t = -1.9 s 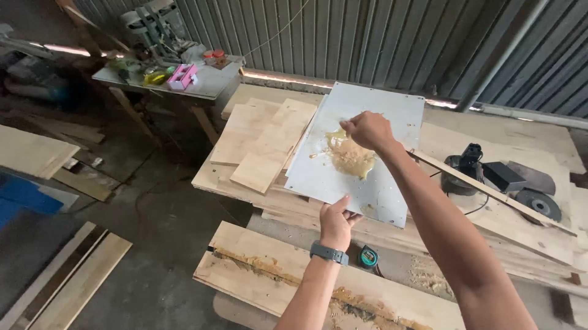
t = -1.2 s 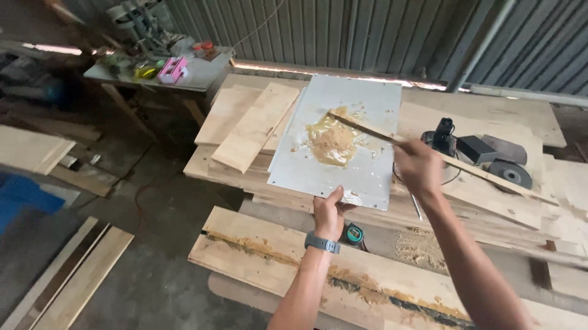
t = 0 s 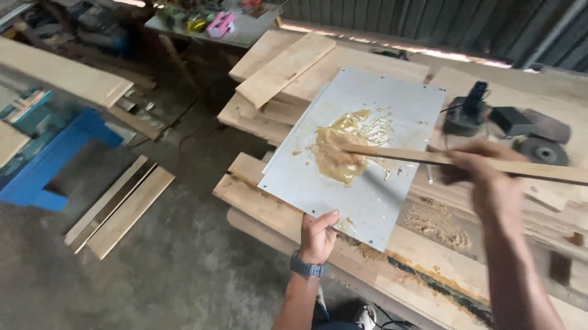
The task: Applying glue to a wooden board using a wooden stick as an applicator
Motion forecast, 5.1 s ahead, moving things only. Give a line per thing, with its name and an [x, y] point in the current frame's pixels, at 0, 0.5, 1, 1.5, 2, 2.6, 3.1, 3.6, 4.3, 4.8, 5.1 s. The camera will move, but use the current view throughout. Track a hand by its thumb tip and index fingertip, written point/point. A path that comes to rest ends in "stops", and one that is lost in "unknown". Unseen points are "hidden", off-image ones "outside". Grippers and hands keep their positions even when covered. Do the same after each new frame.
white rectangular mixing panel with glue: [354, 151] [329, 190] [282, 219] [286, 218] [291, 224] [270, 230] [296, 228] [307, 234] [307, 226] [294, 242] [289, 219]
long thin wooden stick: [478, 164] [465, 216] [382, 273] [372, 305] [403, 306] [373, 308] [403, 299] [403, 280] [418, 293] [426, 282] [430, 282]
left hand: [337, 215]/[324, 229] [296, 254]/[281, 266] [254, 280]/[230, 292] [265, 281]/[263, 265] [271, 289]/[269, 274] [257, 291]/[257, 279] [272, 299]/[271, 286] [275, 304]/[274, 288] [270, 295]/[268, 276] [257, 304]/[240, 317] [249, 289]/[247, 270]
right hand: [451, 154]/[446, 154] [440, 209]/[440, 207] [335, 257]/[336, 255] [321, 298]/[321, 293] [345, 285]/[349, 278] [325, 298]/[324, 295] [345, 290]/[341, 292] [360, 269]/[359, 267] [368, 280]/[362, 281] [383, 267]/[382, 270] [379, 266]/[379, 268]

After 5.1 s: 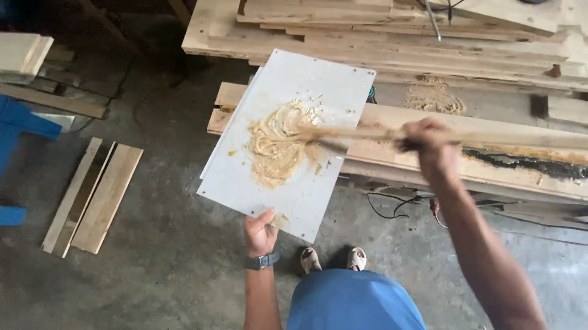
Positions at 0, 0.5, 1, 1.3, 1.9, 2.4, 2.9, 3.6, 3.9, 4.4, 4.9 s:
white rectangular mixing panel with glue: [288, 142] [276, 137] [275, 146] [272, 154] [284, 150] [312, 145] [310, 146] [316, 143] [310, 145] [318, 147] [318, 139]
long thin wooden stick: [446, 137] [421, 169] [371, 225] [385, 205] [397, 210] [437, 187] [445, 201] [451, 191] [439, 187] [457, 186] [460, 161]
left hand: [270, 217]/[262, 201] [275, 210]/[266, 197] [276, 210]/[268, 197] [276, 213]/[264, 197] [291, 215]/[286, 203] [320, 208]/[307, 193] [319, 215]/[309, 203] [319, 213]/[309, 202] [315, 213]/[303, 201] [316, 216]/[303, 204] [317, 210]/[307, 226]
right hand: [406, 128]/[405, 132] [382, 157]/[384, 155] [362, 207]/[332, 201] [356, 199]/[355, 180] [375, 201]/[375, 191] [402, 184]/[383, 176] [409, 180]/[388, 170] [410, 192]/[383, 177] [388, 183]/[360, 171] [399, 174]/[377, 163] [417, 138]/[399, 127]

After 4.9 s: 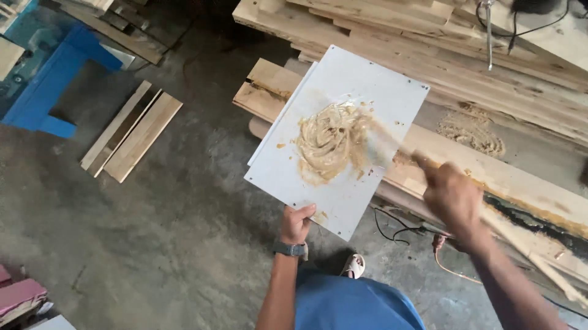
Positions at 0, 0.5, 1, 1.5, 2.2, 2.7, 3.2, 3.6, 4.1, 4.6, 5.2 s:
white rectangular mixing panel with glue: [337, 138] [339, 140] [318, 144] [323, 145] [267, 166] [273, 172] [285, 175] [276, 172] [247, 174] [240, 172] [223, 175]
long thin wooden stick: [470, 206] [460, 199] [434, 223] [472, 215] [473, 216] [472, 230] [450, 228] [406, 238] [366, 223] [376, 229] [346, 216]
left hand: [314, 206]/[299, 218] [310, 216]/[307, 203] [311, 216]/[308, 204] [314, 211]/[311, 206] [271, 243]/[250, 219] [275, 248]/[252, 221] [282, 250]/[258, 221] [266, 248]/[249, 220] [232, 248]/[216, 220] [222, 245]/[210, 218] [207, 246]/[195, 220]
right hand: [433, 168]/[418, 151] [425, 175]/[411, 152] [410, 203]/[400, 187] [454, 197]/[450, 182] [447, 193]/[437, 182] [452, 212]/[445, 193] [438, 218]/[436, 195] [402, 222]/[406, 191] [359, 209]/[375, 183] [381, 209]/[394, 191] [351, 199]/[369, 184]

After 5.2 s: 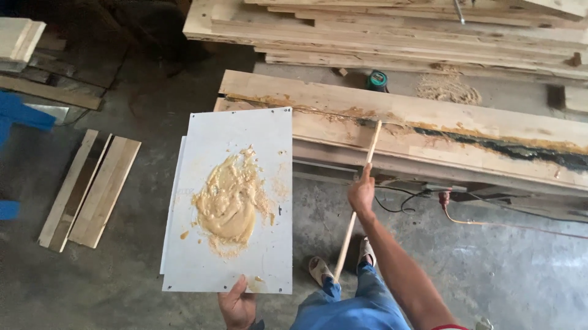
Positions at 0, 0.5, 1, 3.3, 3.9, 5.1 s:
white rectangular mixing panel with glue: [232, 198] [186, 223] [157, 228] [284, 164] [290, 152] [253, 169]
long thin wooden stick: [357, 202] [316, 191] [281, 184] [487, 237] [452, 219] [388, 202]
left hand: [242, 278]/[217, 256] [205, 296]/[180, 280] [175, 296]/[150, 288] [274, 244]/[276, 234] [280, 229]/[267, 207] [249, 247]/[246, 238]
right hand: [356, 183]/[369, 163] [314, 169]/[326, 151] [277, 163]/[286, 145] [489, 215]/[503, 195] [454, 195]/[465, 180] [383, 178]/[384, 166]

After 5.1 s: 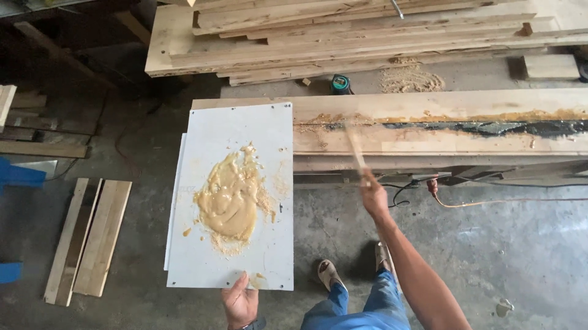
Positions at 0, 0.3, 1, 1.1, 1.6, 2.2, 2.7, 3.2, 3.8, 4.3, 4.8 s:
white rectangular mixing panel with glue: [234, 195] [230, 198] [212, 211] [210, 216] [214, 232] [231, 233] [213, 245] [149, 274] [38, 292] [11, 286] [35, 269]
long thin wooden stick: [375, 204] [393, 201] [373, 178] [380, 174] [386, 155] [358, 173] [343, 173] [239, 207] [116, 254] [41, 285] [42, 265]
left hand: [242, 275]/[238, 266] [240, 280]/[237, 271] [235, 290]/[213, 276] [234, 293]/[210, 280] [256, 307]/[222, 298] [278, 304]/[243, 299] [255, 310]/[242, 302] outside/[163, 324] outside/[61, 328] [66, 320]/[57, 316] [59, 318]/[55, 313]
right hand: [365, 181]/[364, 168] [383, 173]/[385, 159] [351, 162]/[348, 148] [353, 157]/[348, 144] [362, 150]/[342, 138] [347, 167]/[326, 149] [328, 171]/[322, 155] [218, 207]/[214, 195] [105, 262]/[76, 262] [32, 295]/[8, 299] [34, 278]/[20, 272]

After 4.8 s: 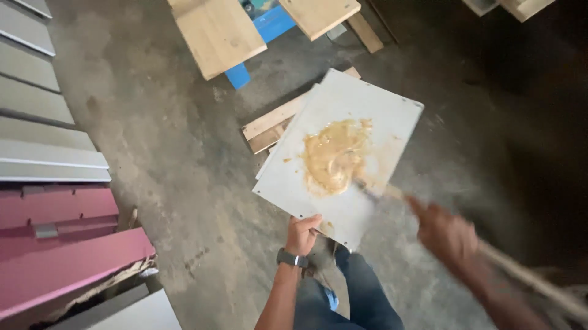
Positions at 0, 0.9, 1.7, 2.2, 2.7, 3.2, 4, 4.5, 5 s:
white rectangular mixing panel with glue: [338, 157] [297, 130] [300, 135] [313, 129] [290, 118] [274, 144] [271, 151] stops
long thin wooden stick: [469, 240] [367, 153] [355, 170] [370, 163] [387, 154] [385, 151] [386, 144] [383, 146] [385, 150]
left hand: [318, 220]/[313, 208] [289, 178]/[287, 171] [301, 168]/[295, 160] [315, 157]/[311, 151] [287, 145]/[288, 142] [272, 180]/[277, 185] [264, 186]/[265, 184] [272, 185]/[266, 178] [271, 189]/[267, 186]
right hand: [417, 221]/[405, 196] [343, 141]/[332, 133] [341, 160]/[338, 155] [362, 153]/[360, 147] [382, 139]/[382, 133] [381, 137]/[381, 130] [383, 132]/[382, 126] [381, 133]/[380, 126] [380, 141]/[380, 132]

